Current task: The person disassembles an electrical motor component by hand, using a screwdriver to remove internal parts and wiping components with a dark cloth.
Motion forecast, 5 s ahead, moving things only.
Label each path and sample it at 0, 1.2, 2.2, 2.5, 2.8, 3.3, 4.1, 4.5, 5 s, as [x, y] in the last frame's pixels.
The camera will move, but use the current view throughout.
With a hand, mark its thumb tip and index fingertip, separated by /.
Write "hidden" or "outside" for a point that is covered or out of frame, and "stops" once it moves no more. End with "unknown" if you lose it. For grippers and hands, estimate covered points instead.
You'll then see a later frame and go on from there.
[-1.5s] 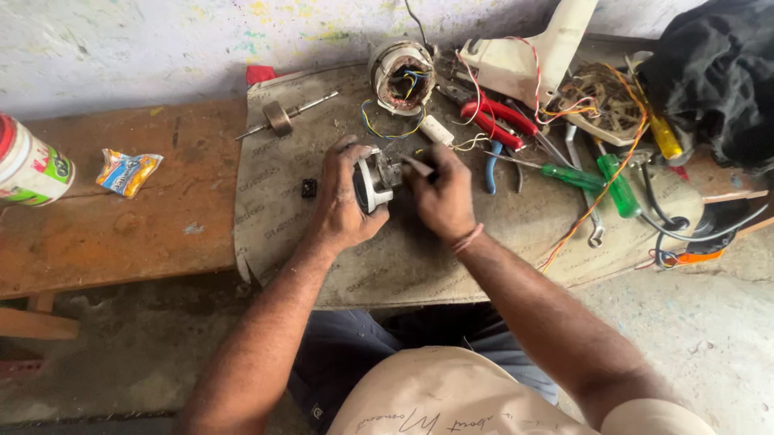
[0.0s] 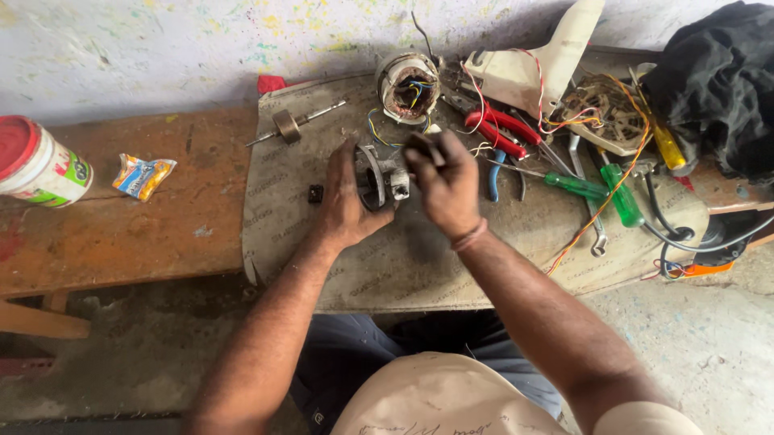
round metal motor end cover: [379, 180] [359, 172] [381, 179] [381, 185] [372, 183] [367, 174] [364, 178] [374, 178] [377, 181]
small dark abrasive cloth: [424, 150] [377, 169] [467, 155] [433, 165] [379, 151] [376, 143] [372, 144] [386, 127] [442, 173]
left hand: [392, 204]/[352, 135] [393, 194]/[351, 135] [393, 206]/[357, 139] [396, 210]/[358, 141] [397, 216]/[356, 146] [398, 205]/[355, 137] [395, 205]/[355, 139] [396, 206]/[352, 134] [382, 224]/[370, 129]
right hand: [409, 157]/[416, 156] [374, 158]/[385, 154] [465, 156]/[465, 152] [420, 162]/[428, 164] [378, 144]/[390, 143] [374, 138]/[384, 136] [376, 141]/[380, 140] [385, 125]/[384, 129] [433, 172]/[434, 172]

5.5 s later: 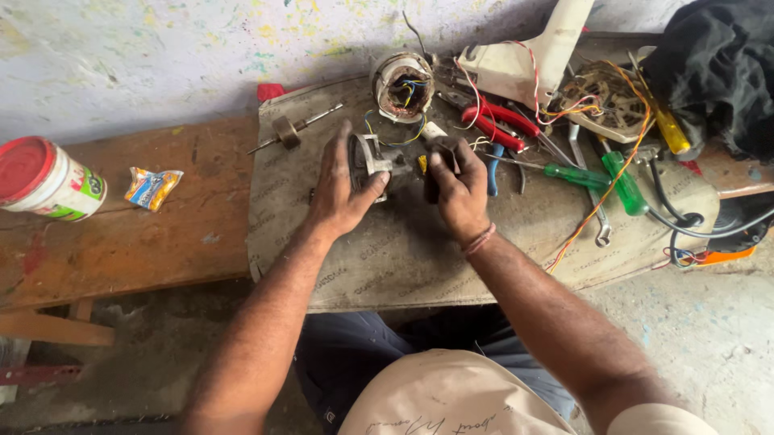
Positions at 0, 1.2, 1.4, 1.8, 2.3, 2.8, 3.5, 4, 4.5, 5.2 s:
round metal motor end cover: [375, 164] [367, 174] [366, 175] [366, 174] [369, 178] [372, 171] [369, 178] [370, 169] [377, 170] [399, 145]
small dark abrasive cloth: [438, 167] [384, 161] [380, 135] [395, 135] [385, 157] [396, 156] [384, 150] [384, 140] [440, 157] [421, 177]
left hand: [388, 176]/[348, 123] [383, 184]/[343, 135] [392, 193]/[346, 141] [394, 197]/[342, 139] [393, 192]/[343, 138] [390, 197]/[353, 139] [394, 197]/[356, 136] [395, 193]/[357, 134] [390, 196]/[353, 130] [390, 186]/[369, 156]
right hand: [434, 158]/[432, 149] [379, 158]/[384, 152] [372, 133]/[379, 134] [383, 134]/[391, 128] [372, 163]/[379, 154] [384, 153]/[387, 156] [371, 151]/[386, 150] [377, 134]/[384, 132] [449, 141]/[441, 131] [433, 177]/[442, 174]

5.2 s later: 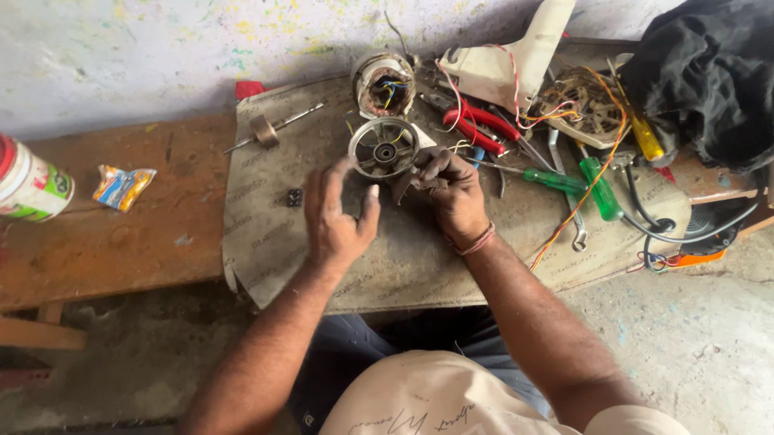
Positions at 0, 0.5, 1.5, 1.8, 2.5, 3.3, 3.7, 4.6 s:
round metal motor end cover: [383, 149] [383, 149] [383, 149] [383, 149] [371, 165] [358, 174] [357, 177] [362, 171]
small dark abrasive cloth: [409, 181] [401, 192] [400, 202] [423, 195] [441, 186] [379, 146] [378, 157] [386, 169]
left hand: [377, 191]/[356, 160] [380, 195]/[372, 183] [382, 193]/[372, 175] [417, 189]/[411, 161] [378, 195]/[350, 116] [378, 204]/[350, 137] [376, 195]/[348, 135] [375, 193]/[340, 127]
right hand: [420, 181]/[430, 178] [435, 196]/[436, 166] [426, 231]/[411, 217] [422, 194]/[424, 182] [442, 176]/[442, 164] [370, 144]/[377, 137] [373, 155]/[375, 144] [374, 171]/[384, 165]

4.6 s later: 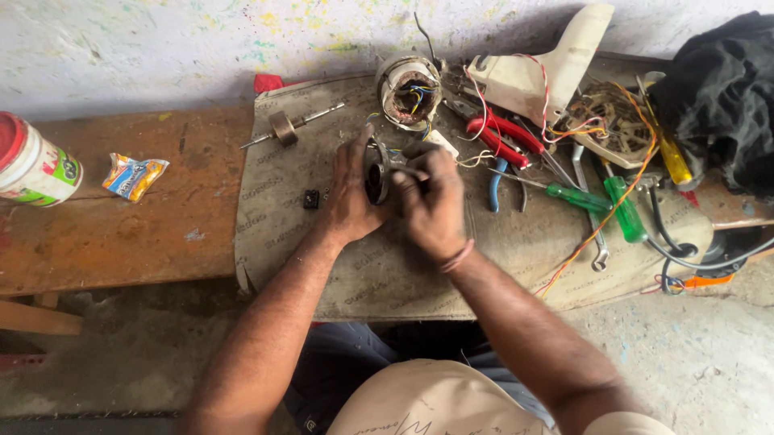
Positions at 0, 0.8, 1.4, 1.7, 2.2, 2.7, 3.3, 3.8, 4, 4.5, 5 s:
small dark abrasive cloth: [411, 173] [396, 137] [390, 187] [394, 162] [395, 188] [392, 173] [380, 127] [374, 125] [432, 127] [448, 167] [432, 179]
left hand: [393, 195]/[364, 125] [391, 198]/[363, 129] [393, 186]/[364, 128] [392, 187]/[367, 126] [401, 190]/[367, 129] [395, 182]/[364, 127] [393, 205]/[363, 139] [393, 197]/[364, 129] [392, 199]/[367, 129] [406, 218]/[378, 136] [392, 212]/[369, 133]
right hand: [399, 174]/[410, 169] [383, 139]/[390, 129] [388, 178]/[392, 167] [383, 161]/[389, 150] [400, 179]/[398, 159] [385, 175]/[390, 164] [375, 126]/[383, 117] [368, 124]/[377, 120] [428, 119]/[426, 109] [441, 163]/[442, 163] [429, 179]/[435, 181]

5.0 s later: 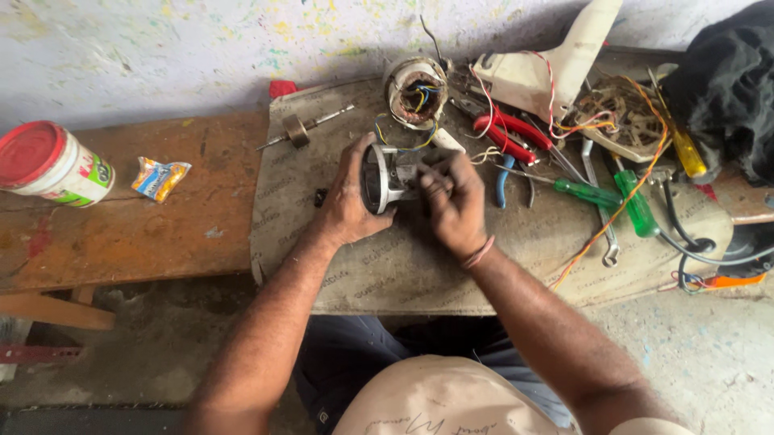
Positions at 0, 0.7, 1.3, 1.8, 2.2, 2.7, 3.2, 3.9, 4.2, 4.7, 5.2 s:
round metal motor end cover: [388, 179] [372, 178] [383, 178] [377, 176] [382, 176] [370, 174] [374, 170] [372, 169] [372, 171] [382, 177] [386, 184]
small dark abrasive cloth: [428, 176] [370, 203] [414, 147] [387, 144] [392, 142] [380, 144] [380, 139] [383, 137] [381, 137] [441, 110] [456, 184]
left hand: [393, 210]/[367, 134] [392, 200]/[354, 141] [381, 203]/[366, 141] [379, 201]/[364, 139] [381, 200]/[365, 135] [376, 197]/[353, 135] [379, 197]/[358, 134] [379, 198]/[356, 137] [378, 197]/[358, 136] [377, 203]/[353, 140] [384, 208]/[364, 139]
right hand: [426, 176]/[432, 178] [368, 188]/[374, 177] [405, 157]/[413, 140] [385, 155]/[386, 146] [390, 160]/[397, 147] [383, 150]/[377, 138] [387, 147]/[381, 138] [388, 146]/[385, 136] [386, 149]/[379, 138] [430, 112]/[444, 109] [446, 184]/[456, 182]

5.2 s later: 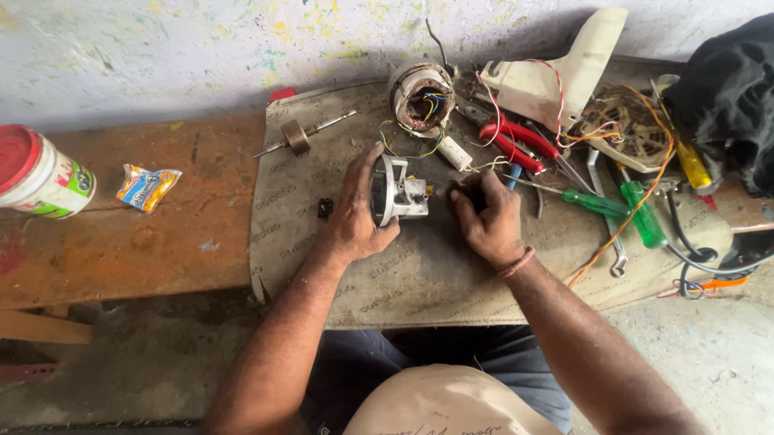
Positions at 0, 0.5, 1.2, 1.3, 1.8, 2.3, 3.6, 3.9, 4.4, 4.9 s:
round metal motor end cover: [397, 192] [398, 191] [394, 189] [392, 190] [389, 198] [384, 198] [387, 196] [391, 201] stops
small dark abrasive cloth: [468, 192] [476, 189] [463, 174] [451, 164] [418, 177] [414, 182] [414, 157] [461, 164] [420, 191] [459, 159]
left hand: [393, 216]/[375, 145] [393, 215]/[374, 145] [408, 215]/[379, 142] [407, 218]/[382, 147] [407, 221]/[384, 154] [399, 217]/[376, 152] [404, 228]/[385, 164] stops
right hand: [457, 192]/[468, 190] [465, 190]/[471, 181] [460, 171]/[465, 166] [439, 170]/[453, 170] [411, 177]/[425, 175] [406, 189]/[420, 184] [404, 154]/[415, 155] [447, 162]/[458, 167] [407, 194]/[419, 187] [434, 169]/[450, 170]

